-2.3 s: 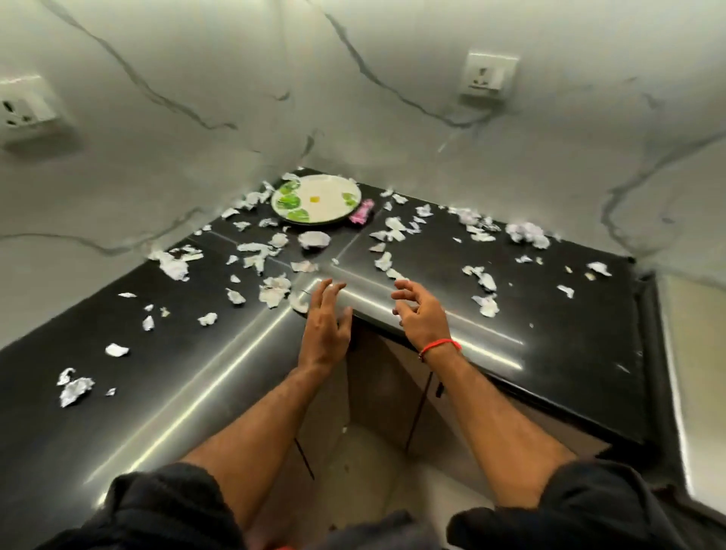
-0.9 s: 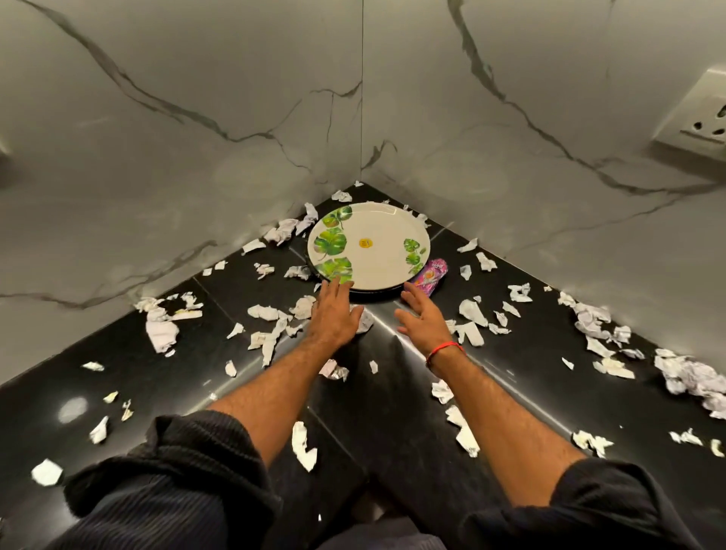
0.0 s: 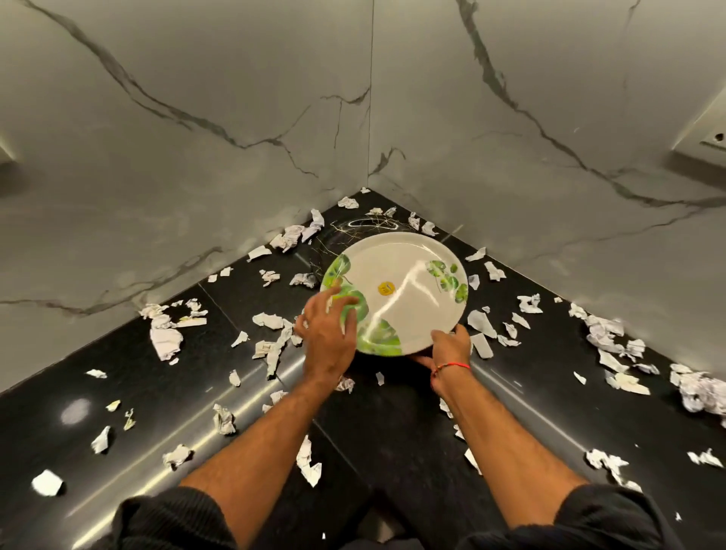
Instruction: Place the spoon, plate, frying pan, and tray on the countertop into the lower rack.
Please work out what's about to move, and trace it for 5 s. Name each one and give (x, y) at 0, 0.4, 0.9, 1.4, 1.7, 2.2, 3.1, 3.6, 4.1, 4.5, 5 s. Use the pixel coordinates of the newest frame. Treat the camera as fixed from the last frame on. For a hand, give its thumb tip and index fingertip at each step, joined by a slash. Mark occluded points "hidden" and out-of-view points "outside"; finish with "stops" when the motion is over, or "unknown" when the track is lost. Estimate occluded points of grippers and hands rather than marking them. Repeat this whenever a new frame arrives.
white plate with green leaf print: (395, 294) (412, 338) (498, 423) outside outside hidden hidden outside outside outside outside
left hand: (352, 311)/(355, 302) (336, 311)/(335, 314) (421, 373)/(420, 375) (547, 474)/(548, 476) outside outside unknown
right hand: (431, 337)/(437, 319) (502, 360)/(492, 347) (631, 482)/(618, 462) outside outside unknown

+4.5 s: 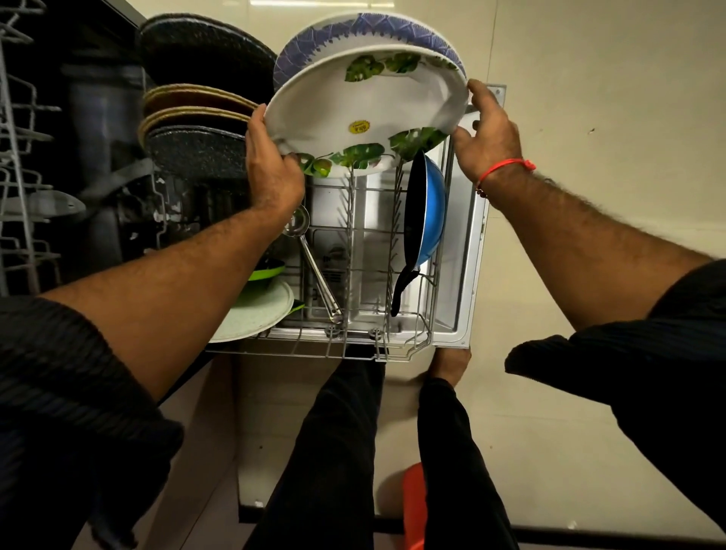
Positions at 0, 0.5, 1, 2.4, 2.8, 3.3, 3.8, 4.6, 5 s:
left hand: (288, 160)/(264, 109) (284, 223)/(257, 170) outside outside outside outside outside outside unknown
right hand: (453, 131)/(468, 84) (428, 178)/(428, 132) outside outside outside outside outside unknown

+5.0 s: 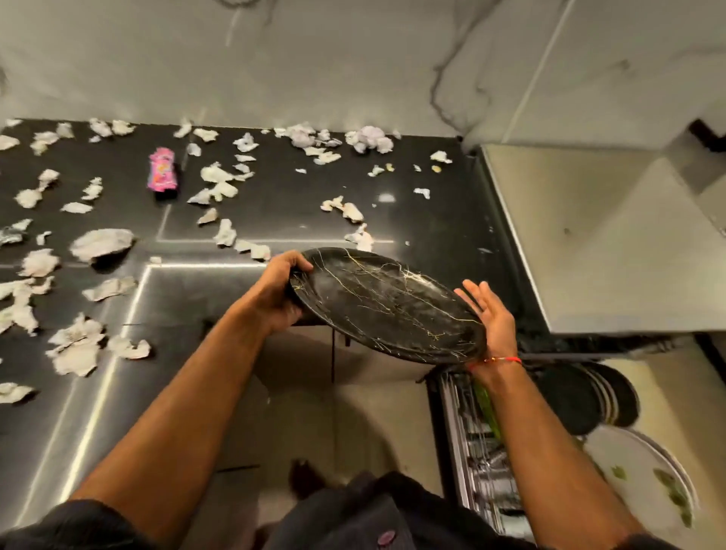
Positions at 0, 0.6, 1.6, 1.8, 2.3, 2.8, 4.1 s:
black marble-patterned plate: (387, 305) (643, 478) (532, 498) (530, 488) (514, 492) (520, 492) (521, 479)
left hand: (318, 274)/(333, 274) (593, 419)/(612, 439) (529, 449)/(521, 453) (528, 445)/(521, 446) (514, 445)/(515, 446) (526, 448)/(523, 451) (527, 459)/(513, 433)
right hand: (485, 287)/(468, 285) (700, 518)/(688, 511) (552, 549)/(551, 548) outside/(542, 539) outside/(526, 547) outside/(530, 549) (535, 526)/(538, 531)

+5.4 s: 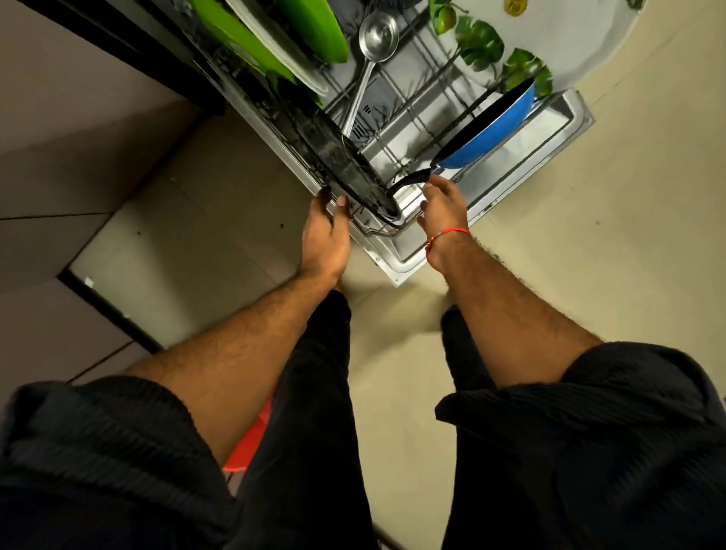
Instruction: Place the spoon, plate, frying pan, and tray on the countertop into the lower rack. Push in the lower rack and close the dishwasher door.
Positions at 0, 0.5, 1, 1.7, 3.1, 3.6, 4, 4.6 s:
lower dishwasher rack: (386, 85) (386, 85) (411, 99) (377, 61) outside outside outside outside
left hand: (344, 198)/(331, 190) (425, 254)/(406, 245) (476, 204)/(429, 181) (439, 144)/(395, 136) (354, 42)/(307, 4) (341, 27)/outside (317, 1)/outside outside
right hand: (426, 190)/(426, 177) (532, 166)/(533, 146) (498, 163)/(531, 96) (458, 106)/(496, 47) outside outside outside outside

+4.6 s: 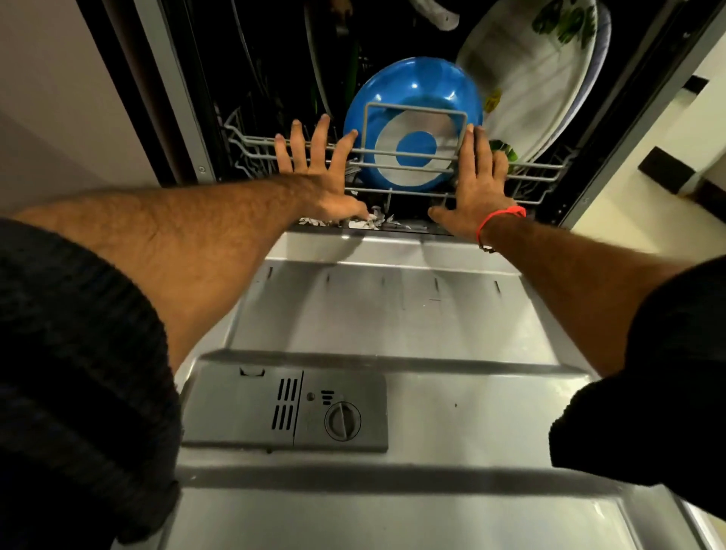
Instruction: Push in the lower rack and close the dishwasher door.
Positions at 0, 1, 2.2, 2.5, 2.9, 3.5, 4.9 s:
dishwasher door: (397, 414) (397, 414) (397, 414) (397, 414) (390, 403) (430, 430) outside
left hand: (368, 216)/(349, 132) (369, 216)/(349, 130) outside outside outside unknown
right hand: (428, 213)/(470, 132) (430, 216)/(470, 131) outside/(425, 511) outside outside unknown

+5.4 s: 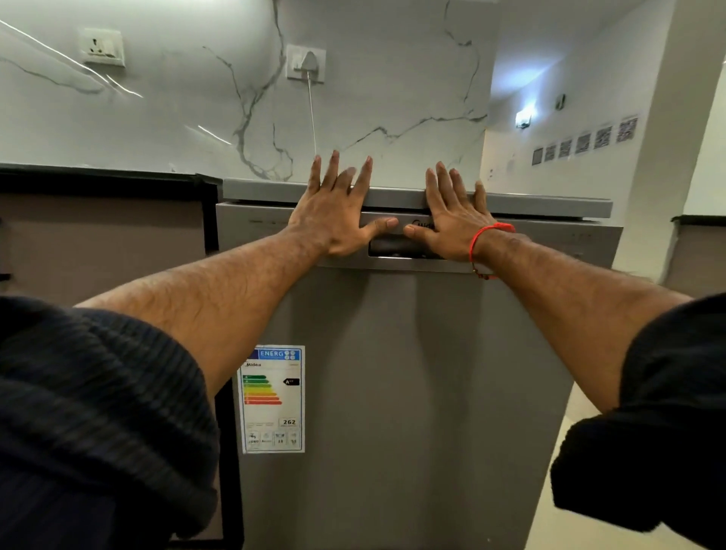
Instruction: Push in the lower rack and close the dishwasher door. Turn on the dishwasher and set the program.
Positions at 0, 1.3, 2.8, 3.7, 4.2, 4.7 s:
dishwasher door: (403, 374) (407, 350) (365, 47) hidden hidden hidden
left hand: (394, 221)/(367, 161) (369, 214)/(368, 184) (240, 40)/(270, 39) (277, 72)/(279, 30) (278, 92)/(287, 62) (273, 70)/(275, 37)
right hand: (406, 226)/(429, 171) (410, 219)/(422, 193) (321, 7)/(316, 25) (318, 61)/(317, 43) (307, 88)/(306, 80) (302, 60)/(300, 62)

